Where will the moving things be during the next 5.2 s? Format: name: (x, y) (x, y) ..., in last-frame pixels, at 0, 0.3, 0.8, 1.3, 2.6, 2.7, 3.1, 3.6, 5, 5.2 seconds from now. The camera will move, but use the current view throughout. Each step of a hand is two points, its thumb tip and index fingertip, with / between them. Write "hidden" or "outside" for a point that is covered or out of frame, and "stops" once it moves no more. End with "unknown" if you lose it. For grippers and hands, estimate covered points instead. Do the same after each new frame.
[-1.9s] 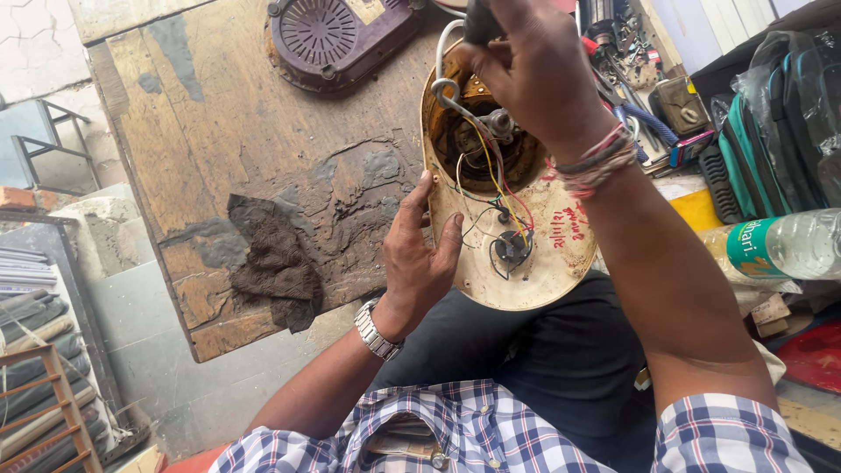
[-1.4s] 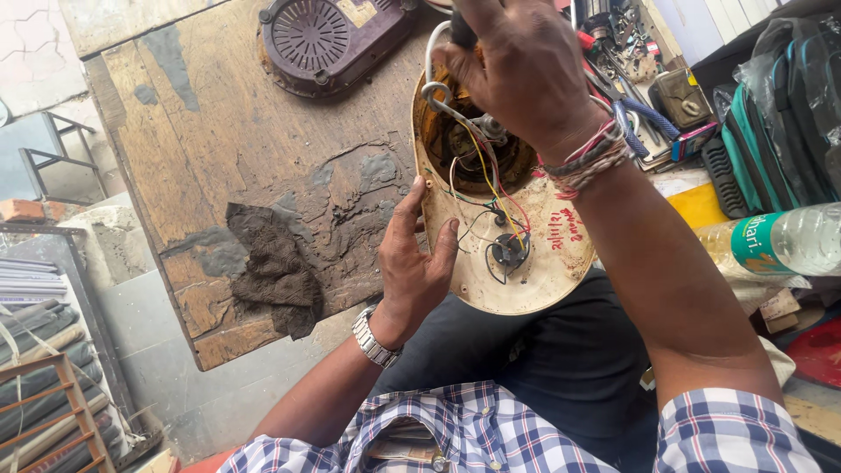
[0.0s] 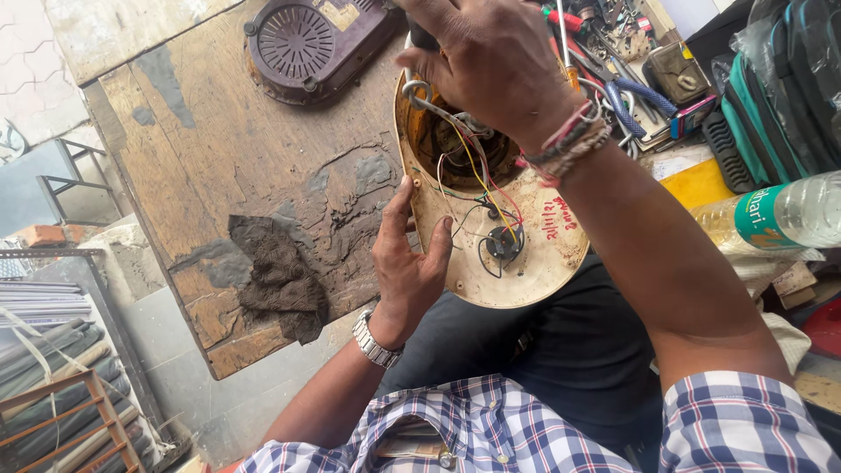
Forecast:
black-handled screwdriver: (423, 34) (422, 38) (425, 37) (423, 32) (425, 34) (425, 32) (434, 34) (438, 30) (470, 39) (468, 44)
right hand: (411, 66)/outside (409, 63)/outside (422, 64)/outside (423, 52)/outside (418, 63)/outside (425, 59)/(411, 8) (414, 65)/outside (431, 51)/(433, 5) (455, 65)/(455, 17) (455, 69)/(455, 24)

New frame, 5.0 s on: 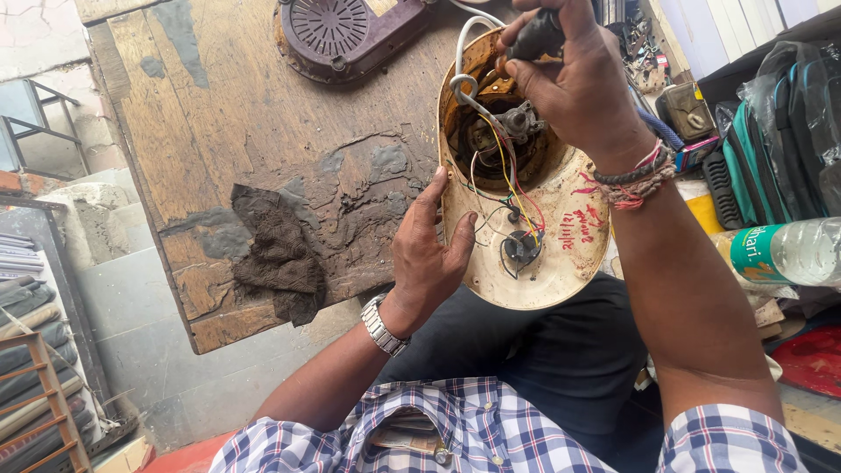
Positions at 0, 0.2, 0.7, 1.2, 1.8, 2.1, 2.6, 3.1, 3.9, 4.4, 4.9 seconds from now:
black-handled screwdriver: (532, 39) (530, 44) (532, 37) (524, 41) (489, 43) (479, 36) (506, 30) (496, 31) (496, 30) (494, 22) (510, 18)
right hand: (509, 63)/(525, 15) (509, 67)/(526, 22) (510, 61)/(527, 21) (496, 68)/(512, 14) (473, 69)/(466, 9) (468, 65)/(466, 4) (470, 50)/outside (459, 49)/outside (470, 53)/outside (487, 49)/(473, 19) (491, 28)/outside

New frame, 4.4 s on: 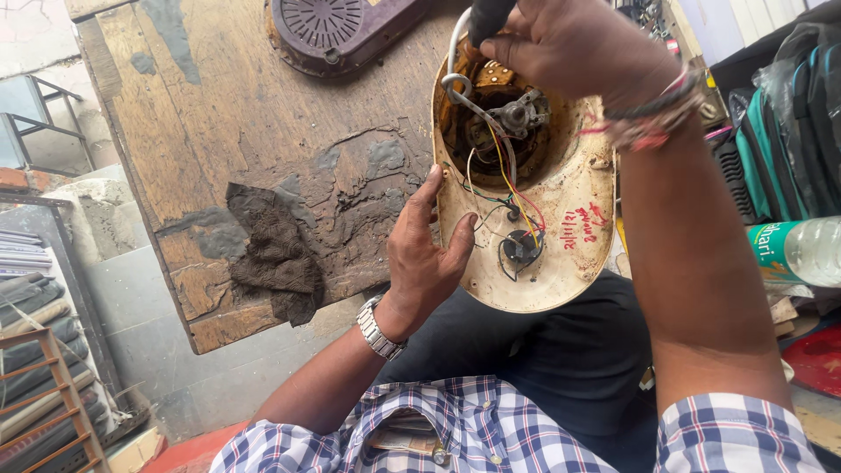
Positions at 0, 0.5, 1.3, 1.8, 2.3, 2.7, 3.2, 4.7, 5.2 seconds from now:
black-handled screwdriver: (488, 17) (505, 13) (501, 24) (681, 197) (552, 185) (547, 184) (513, 173) (518, 167) (506, 161)
left hand: (469, 219)/(436, 168) (465, 218)/(434, 169) (462, 216)/(434, 170) (455, 240)/(433, 196) (459, 237)/(439, 193) (461, 238)/(438, 193) (461, 234)/(439, 189) (459, 229)/(438, 183) (457, 222)/(435, 171)
right hand: (480, 47)/(465, 15) (486, 23)/outside (487, 30)/(491, 10) (642, 204)/(711, 162) (525, 198)/(556, 160) (518, 198)/(546, 157) (480, 197)/(476, 154) (495, 178)/(504, 130) (483, 178)/(474, 128)

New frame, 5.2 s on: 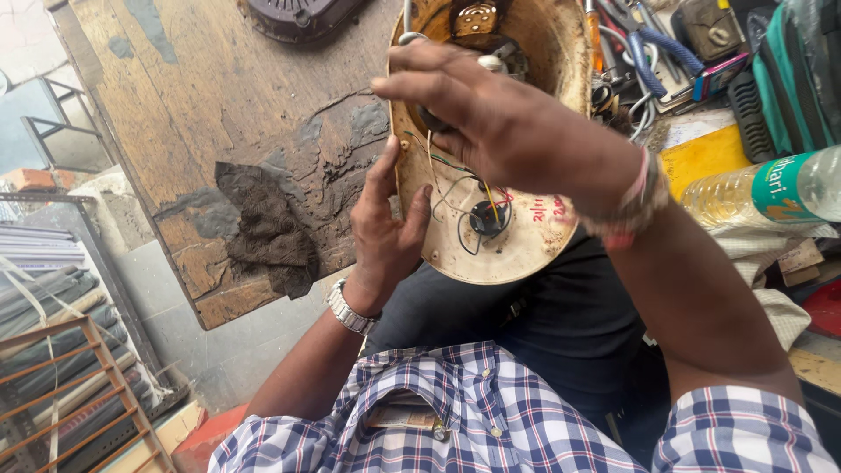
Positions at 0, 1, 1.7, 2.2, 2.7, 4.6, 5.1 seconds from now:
cream mixer grinder housing: (488, 129) (486, 115) (489, 107) (485, 95) (457, 81) (456, 81) (464, 76)
black-handled screwdriver: (435, 118) (448, 84) (628, 32) (655, 63) hidden hidden hidden
left hand: (425, 190)/(392, 138) (424, 174)/(391, 125) (423, 172)/(388, 121) (411, 151)/(385, 96) (372, 81)/(374, 25) unknown
right hand: (422, 139)/(383, 84) (442, 93)/(413, 57) (533, 84)/(586, 16) (652, 66)/(661, 49) (604, 43)/(601, 19) (563, 48)/outside (562, 41)/outside

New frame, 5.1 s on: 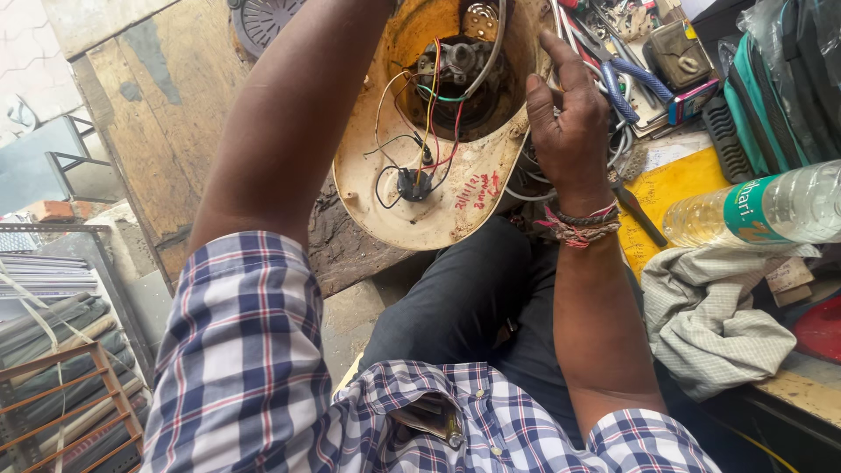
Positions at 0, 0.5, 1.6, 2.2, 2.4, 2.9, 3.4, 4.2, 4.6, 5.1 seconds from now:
thin green wire: (442, 96) (442, 96) (443, 143) (460, 112) (474, 106) (488, 92) (483, 87) (482, 95) (482, 100) (468, 98)
right hand: (533, 79)/(547, 35) (500, 105)/(499, 75) (471, 144)/(469, 135) (506, 104)/(505, 89) (512, 107)/(511, 90) (504, 91)/(510, 73) (508, 89)/(511, 75) (498, 92)/(502, 74) (501, 98)/(502, 80) (481, 90)/(488, 82)

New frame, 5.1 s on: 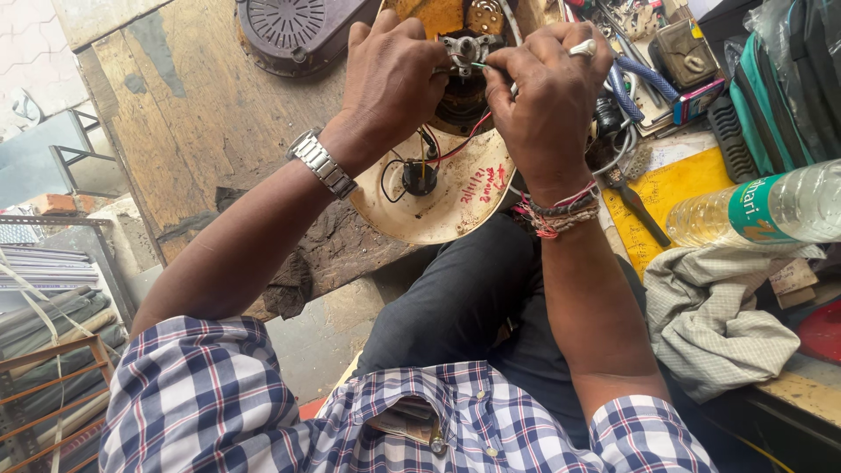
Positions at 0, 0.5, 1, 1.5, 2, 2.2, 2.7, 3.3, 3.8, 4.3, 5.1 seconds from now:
thin green wire: (478, 66) (475, 67) (476, 70) (472, 73) (472, 87) (473, 84) (471, 73) hidden hidden hidden (477, 95)
left hand: (443, 73)/(441, 63) (459, 86)/(436, 97) (464, 112)/(451, 120) (474, 124)/(465, 105) (455, 87)/(462, 79) (448, 77)/(449, 73) (449, 83)/(440, 80) (474, 59)/(463, 59) (468, 99)/(468, 77) (460, 80)/(466, 67) (447, 34)/(457, 25)
right hand: (488, 75)/(495, 66) (486, 79)/(494, 70) (485, 78)/(490, 65) (474, 81)/(485, 71) (478, 92)/(485, 83) (483, 93)/(489, 84) (482, 88)/(485, 78) (479, 111)/(482, 103) (479, 93)/(485, 86) (484, 94)/(492, 82) (494, 110)/(491, 97)

